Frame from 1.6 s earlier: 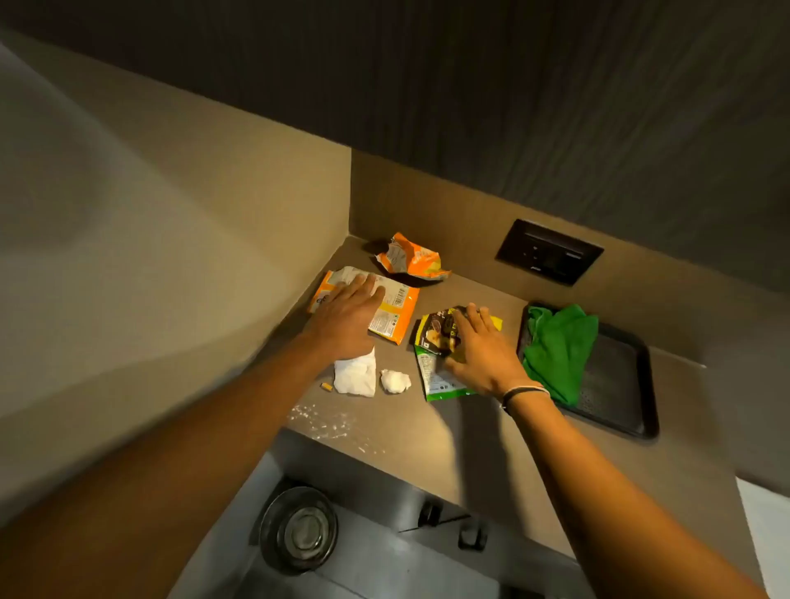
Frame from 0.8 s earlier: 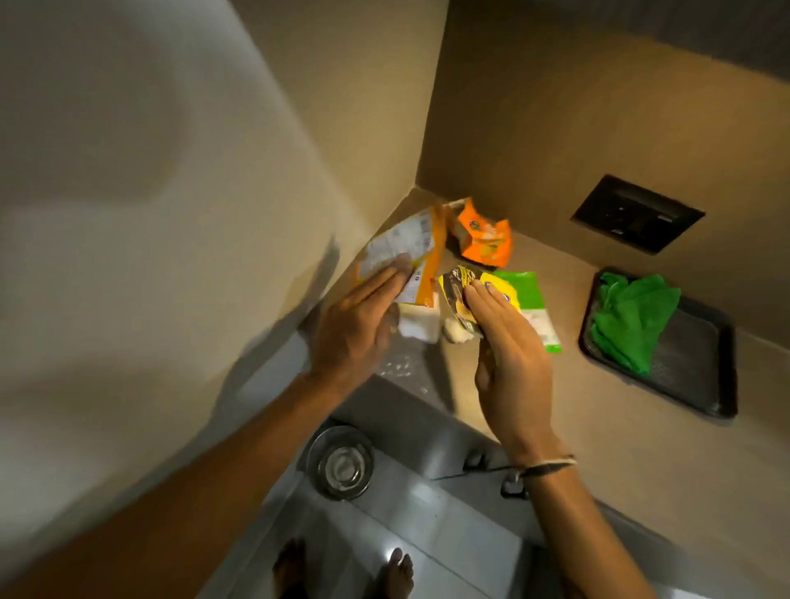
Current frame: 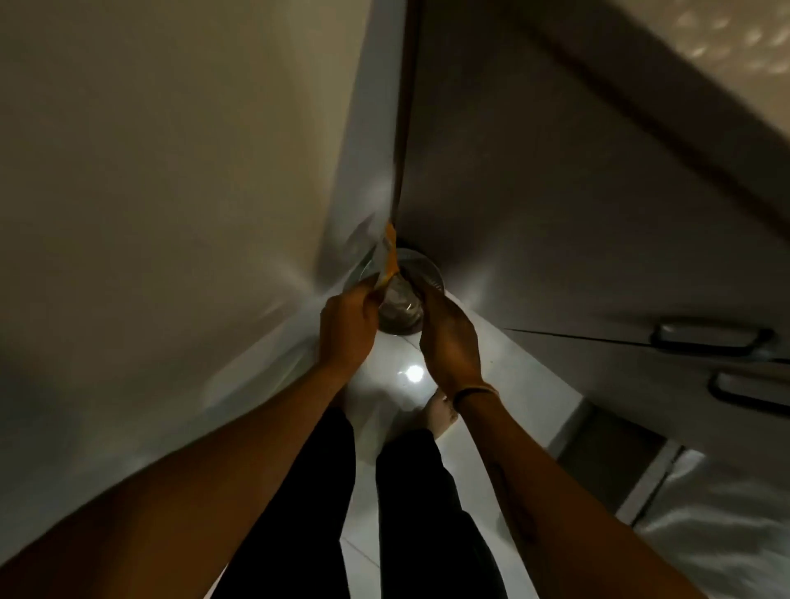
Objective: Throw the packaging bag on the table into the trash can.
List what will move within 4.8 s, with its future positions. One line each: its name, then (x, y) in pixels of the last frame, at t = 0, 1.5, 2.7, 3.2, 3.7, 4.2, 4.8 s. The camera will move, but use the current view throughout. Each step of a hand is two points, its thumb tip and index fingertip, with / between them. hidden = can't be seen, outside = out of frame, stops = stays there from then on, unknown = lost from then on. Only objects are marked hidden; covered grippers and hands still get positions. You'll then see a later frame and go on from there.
flat orange and white packet: (389, 256) hidden (535, 286) hidden hidden hidden hidden
crumpled orange snack bag: outside outside outside (363, 235) (397, 258) (384, 288) (384, 288)
green and white packet: hidden hidden outside (456, 270) (412, 279) stops
left hand: (381, 291)/(381, 286) (534, 183)/outside unknown
right hand: (422, 321)/(420, 284) (773, 206)/outside outside (489, 354)/(463, 286) (411, 314)/(418, 279) (425, 324)/(451, 276) outside

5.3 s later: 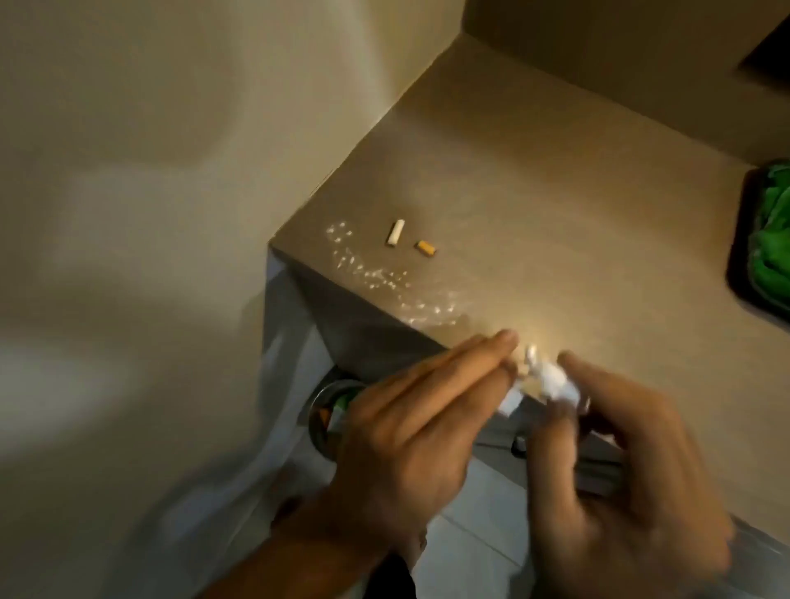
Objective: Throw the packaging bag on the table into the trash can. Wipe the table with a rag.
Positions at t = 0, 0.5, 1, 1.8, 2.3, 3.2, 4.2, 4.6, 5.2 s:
folded white tissue: (510, 399) (334, 423) hidden hidden hidden hidden hidden hidden hidden
orange cigarette butt: (426, 248) hidden hidden hidden (372, 364) hidden hidden hidden hidden
green rag: (773, 237) (773, 237) (773, 237) (773, 237) (773, 237) (773, 237) (773, 237) outside outside
left hand: (470, 413)/(482, 373) (324, 417)/(326, 409) (333, 456)/(324, 420) (403, 223)/(389, 217) (330, 301)/(331, 297) (328, 461)/(325, 422) (735, 294)/(713, 149) (702, 294)/(667, 194) (624, 310)/(582, 207)
right hand: (525, 419)/(525, 377) (352, 439)/(351, 433) (337, 454)/(349, 417) (436, 235)/(430, 221) (370, 366)/(369, 352) (370, 458)/(382, 432) outside (788, 225)/outside outside

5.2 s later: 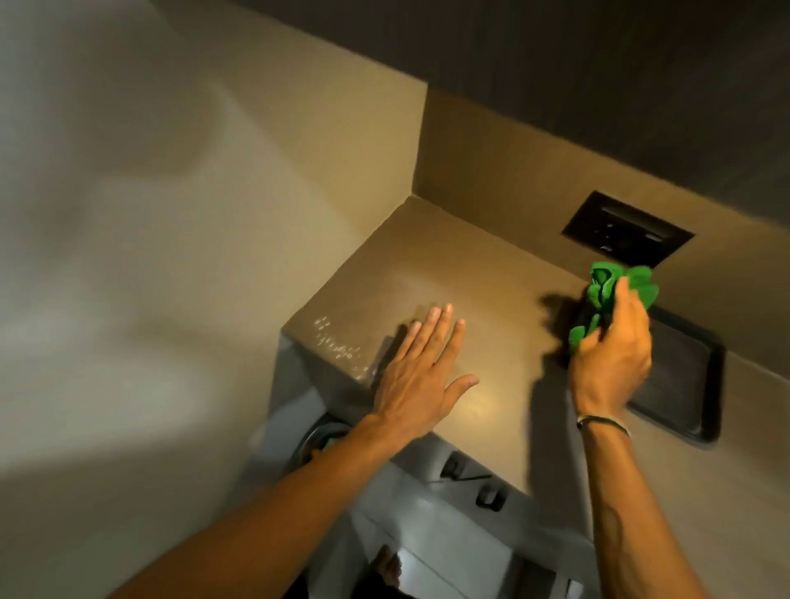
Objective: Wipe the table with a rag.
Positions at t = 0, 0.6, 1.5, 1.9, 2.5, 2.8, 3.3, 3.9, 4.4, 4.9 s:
green rag: (614, 296) (343, 467) (354, 464) (329, 425) (435, 342) (313, 366) (482, 322) (306, 322) (394, 340) (380, 356)
metal mesh trash can: (325, 445) (325, 445) (321, 472) (291, 463) (306, 441) (287, 443) (292, 433) (288, 435) (305, 442) (309, 449)
left hand: (465, 378)/(446, 321) (294, 491)/(278, 455) (302, 478)/(297, 470) (269, 463)/(271, 465) (271, 450)/(262, 430) (260, 447)/(258, 433) (256, 446)/(253, 428) (254, 446)/(253, 429) (267, 461)/(266, 438) (276, 461)/(273, 445)
right hand: (590, 343)/(614, 290) (336, 519)/(332, 470) (347, 505)/(348, 462) (322, 471)/(326, 427) (408, 369)/(439, 337) (328, 415)/(308, 369) (460, 345)/(481, 319) (310, 361)/(293, 319) (427, 379)/(428, 331) (378, 406)/(376, 357)

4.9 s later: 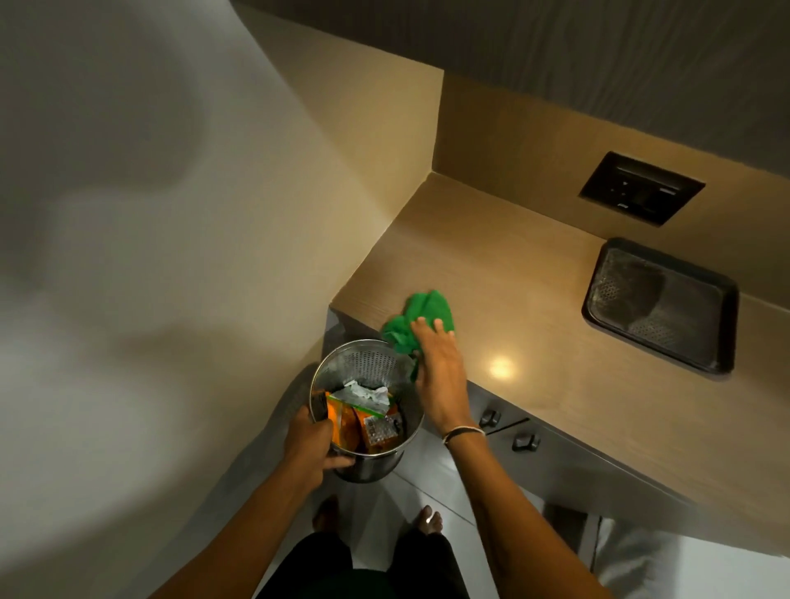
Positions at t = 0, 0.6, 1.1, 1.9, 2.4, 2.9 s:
green rag: (418, 322) (434, 261) (338, 381) (393, 428) (390, 432) (399, 384)
metal mesh trash can: (367, 405) (349, 393) (346, 411) (370, 450) (370, 435) (359, 455)
left hand: (339, 417)/(334, 405) (321, 412)/(314, 395) (321, 435)/(311, 419) (360, 459)/(352, 448) (353, 454)/(344, 439) (380, 394)/(367, 348)
right hand: (424, 364)/(419, 320) (432, 293)/(430, 261) (360, 414)/(344, 383) (397, 454)/(394, 432) (406, 453)/(395, 429) (428, 413)/(417, 368)

